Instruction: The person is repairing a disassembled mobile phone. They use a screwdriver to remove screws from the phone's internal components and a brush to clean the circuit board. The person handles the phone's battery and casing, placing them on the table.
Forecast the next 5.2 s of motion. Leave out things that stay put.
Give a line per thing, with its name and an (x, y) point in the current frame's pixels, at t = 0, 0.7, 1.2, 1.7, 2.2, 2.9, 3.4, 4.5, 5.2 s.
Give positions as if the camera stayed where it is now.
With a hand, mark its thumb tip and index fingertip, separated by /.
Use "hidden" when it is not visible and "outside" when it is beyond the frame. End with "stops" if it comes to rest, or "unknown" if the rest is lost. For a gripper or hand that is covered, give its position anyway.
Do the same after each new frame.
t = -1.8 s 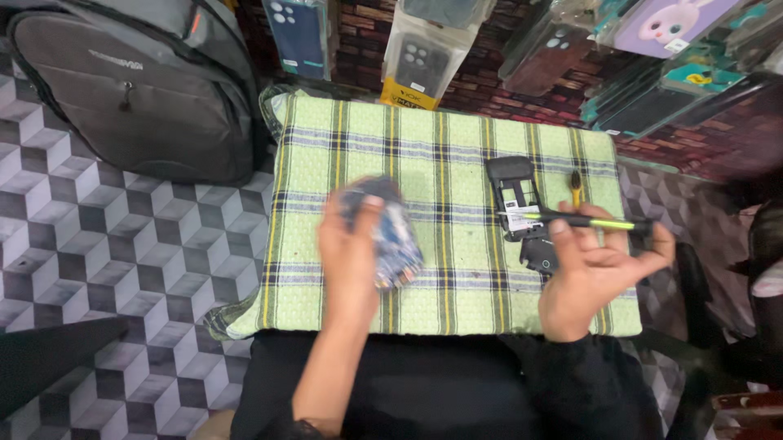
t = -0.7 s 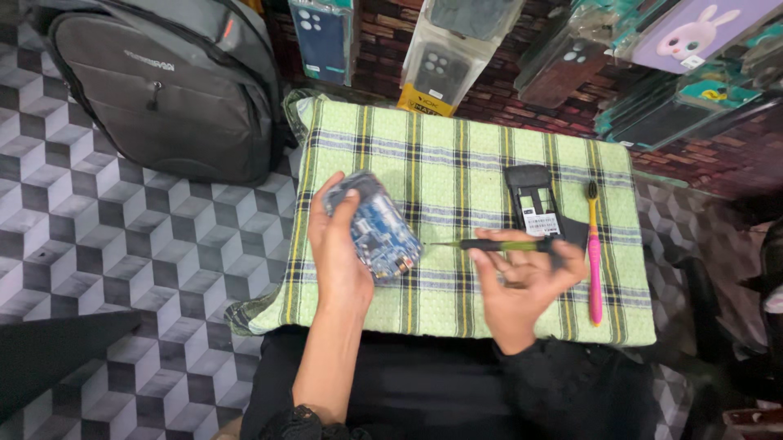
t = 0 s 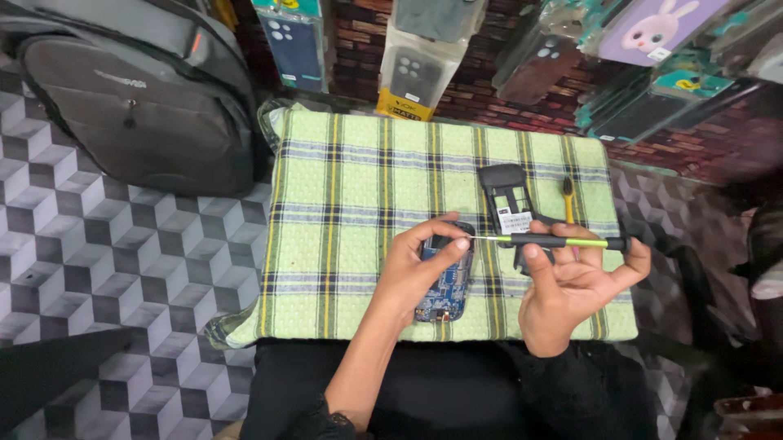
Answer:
black and green screwdriver: (557, 241) (560, 243) (560, 247) (563, 254) (561, 254) (555, 264) (558, 265) (529, 265) (517, 273)
left hand: (467, 244)/(466, 239) (466, 246)/(465, 241) (466, 249)/(464, 242) (470, 251)/(467, 247) (470, 251)/(467, 246) (471, 261)/(467, 247) (466, 257)/(470, 227) (473, 262)/(477, 233) (474, 262)/(478, 233)
right hand: (527, 247)/(626, 238) (529, 248)/(632, 240) (527, 252)/(630, 246) (528, 257)/(628, 256) (527, 257)/(627, 256) (526, 262)/(619, 265) (527, 257)/(608, 270) (505, 261)/(576, 275) (489, 269)/(561, 291)

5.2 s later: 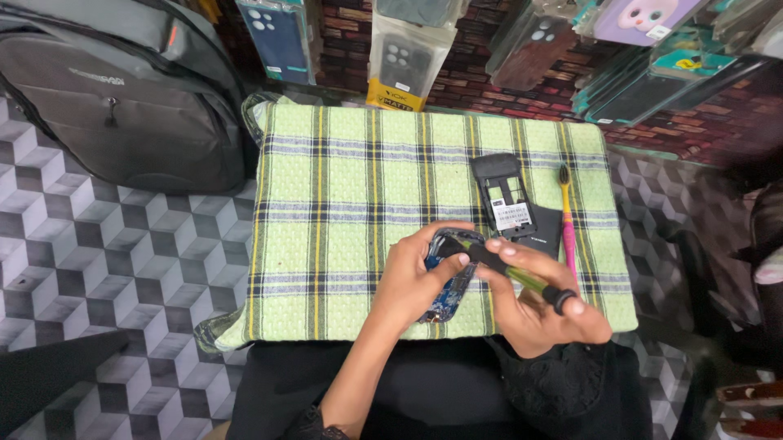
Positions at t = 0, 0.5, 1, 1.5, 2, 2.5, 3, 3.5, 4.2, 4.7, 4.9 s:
phone body with blue circuit board: (447, 279) (449, 278) (450, 278) (448, 279) (445, 280) (444, 284) (446, 287) (446, 287) (449, 291) stops
black and green screwdriver: (511, 271) (516, 271) (513, 279) (510, 271) (509, 256) (503, 257) (502, 257) (502, 254) (510, 260) (513, 256) (501, 263)
right hand: (483, 266)/(556, 290) (485, 268)/(567, 291) (478, 269)/(566, 301) (492, 265)/(553, 285) (484, 267)/(561, 266) (483, 259)/(551, 274) (487, 255)/(554, 260) (483, 261)/(546, 271) (476, 253)/(552, 266) (462, 262)/(555, 260) (474, 261)/(547, 267)

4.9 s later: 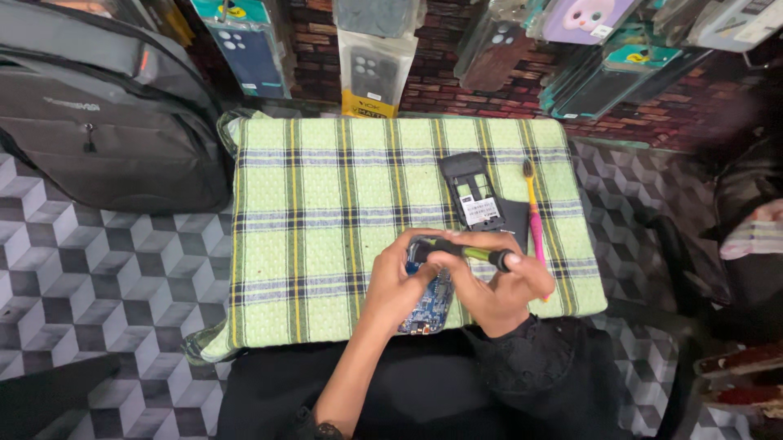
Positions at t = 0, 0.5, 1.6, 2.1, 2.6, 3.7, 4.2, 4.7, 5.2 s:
phone body with blue circuit board: (427, 287) (429, 290) (388, 242) (368, 235) (371, 234) (381, 239) (372, 242) (376, 241) (393, 255)
black phone rear housing with white label: (471, 192) (471, 192) (471, 192) (475, 193) (444, 198) (382, 235) (372, 239) (375, 239) (393, 254)
black and green screwdriver: (465, 252) (481, 252) (526, 208) (511, 188) (489, 228) (410, 274) (408, 290) (442, 265) (451, 256)
left hand: (442, 264)/(443, 237) (447, 268)/(447, 242) (362, 201)/(377, 190) (326, 197)/(348, 186) (329, 196)/(351, 184) (338, 200)/(370, 194) (318, 201)/(359, 196) (313, 203)/(363, 198) (405, 236)/(400, 223)
right hand: (442, 252)/(504, 251) (451, 253)/(520, 252) (517, 212)/(577, 173) (459, 229)/(525, 171) (436, 250)/(500, 192) (373, 294)/(407, 245) (402, 286)/(391, 255) (400, 279)/(413, 251) (422, 291)/(428, 253)

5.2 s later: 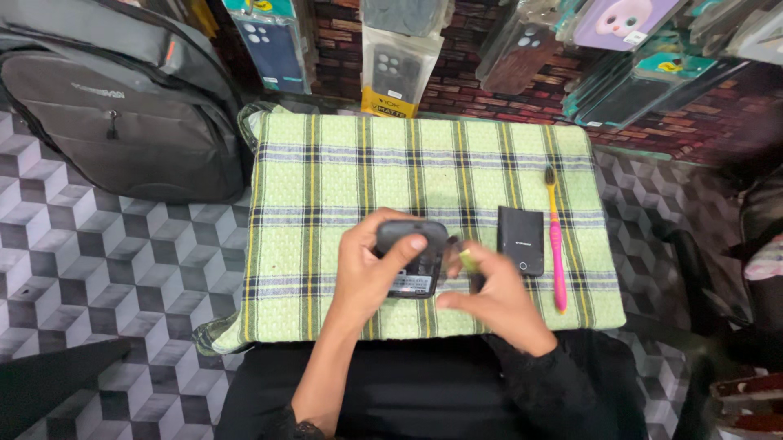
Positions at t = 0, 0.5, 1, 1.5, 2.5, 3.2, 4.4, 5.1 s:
phone body with blue circuit board: (410, 259) (449, 267) (410, 241) (412, 238) (417, 223) (304, 194) (367, 223) (421, 243)
black phone rear housing with white label: (410, 258) (449, 269) (410, 241) (412, 237) (417, 222) (304, 193) (365, 222) (421, 241)
black and green screwdriver: (467, 263) (507, 273) (478, 261) (488, 260) (483, 251) (466, 238) (491, 232) (528, 238)
left hand: (423, 241)/(419, 227) (472, 276)/(461, 252) (384, 228)/(395, 207) (394, 211)/(402, 199) (418, 233)/(431, 202) (298, 200)/(302, 167) (373, 222)/(327, 169) (437, 247)/(443, 252)
right hand: (436, 296)/(445, 258) (464, 266)/(475, 248) (450, 262)/(448, 243) (460, 254)/(457, 246) (464, 258)/(455, 232) (453, 244)/(500, 221) (492, 229)/(550, 217) (529, 237)/(598, 226)

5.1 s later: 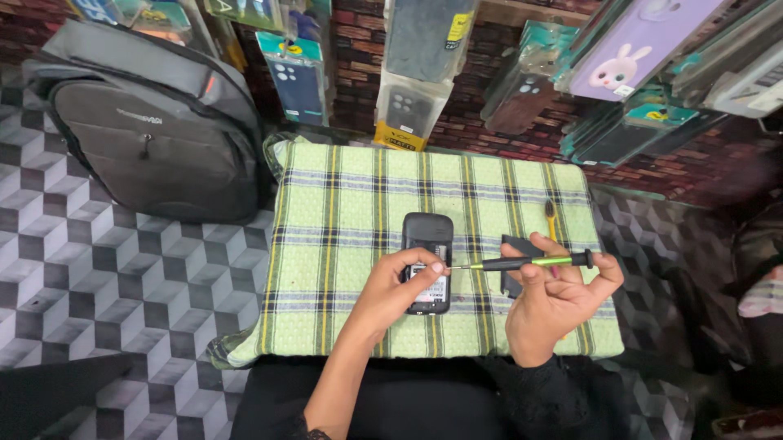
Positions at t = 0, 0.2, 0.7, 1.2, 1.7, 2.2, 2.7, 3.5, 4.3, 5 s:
phone body with blue circuit board: (427, 264) (429, 266) (429, 269) (435, 274) (436, 274) (430, 265) (415, 251) stops
black phone rear housing with white label: (427, 262) (429, 263) (429, 267) (435, 272) (436, 271) (430, 264) (415, 249) stops
black and green screwdriver: (526, 262) (528, 262) (523, 259) (524, 262) (525, 265) (526, 271) (474, 298) (470, 300) stops
left hand: (442, 268)/(447, 273) (442, 269)/(448, 276) (441, 270)/(444, 277) (444, 272)/(448, 281) (445, 270)/(450, 280) (432, 259)/(445, 238) (413, 254)/(382, 199) (418, 257)/(389, 199) stops
right hand: (527, 260)/(589, 252) (527, 260)/(589, 253) (512, 264)/(581, 249) (493, 274)/(586, 246) (491, 271)/(585, 250) (488, 276)/(583, 260) (448, 303)/(511, 293) (445, 301)/(503, 296) (447, 304)/(506, 301) (441, 303)/(497, 298)

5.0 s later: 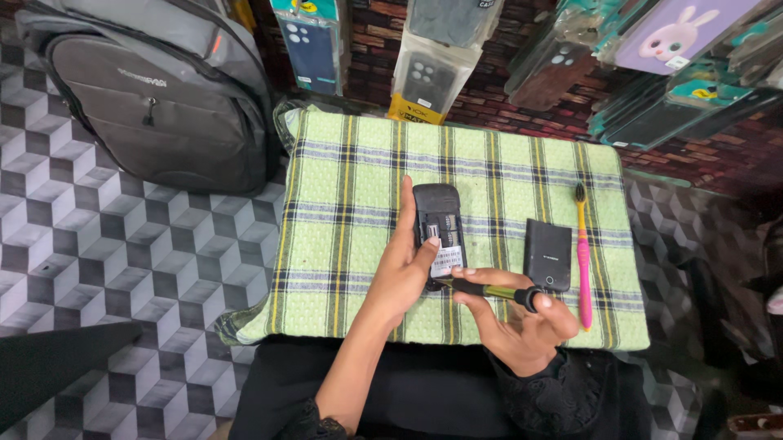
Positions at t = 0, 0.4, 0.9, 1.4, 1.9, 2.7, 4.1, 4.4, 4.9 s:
phone body with blue circuit board: (439, 237) (437, 236) (451, 248) (447, 276) (447, 296) (482, 277) stops
black phone rear housing with white label: (439, 235) (437, 234) (451, 245) (447, 274) (447, 295) (482, 275) stops
black and green screwdriver: (489, 291) (485, 278) (477, 287) (467, 300) (458, 310) (478, 282) (470, 286) (470, 284) (481, 280)
left hand: (436, 242)/(408, 179) (434, 242)/(405, 179) (443, 254)/(422, 190) (429, 273)/(412, 215) (424, 278)/(420, 249) (372, 254)/(378, 235) (406, 255)/(396, 249) (417, 263)/(411, 250) (414, 268)/(415, 254)
right hand: (459, 291)/(526, 289) (472, 291)/(529, 274) (458, 293)/(505, 272) (450, 315)/(490, 285) (432, 322)/(466, 289) (460, 294)/(491, 262) (465, 302)/(491, 269) (465, 296)/(491, 267) (464, 301)/(501, 262)

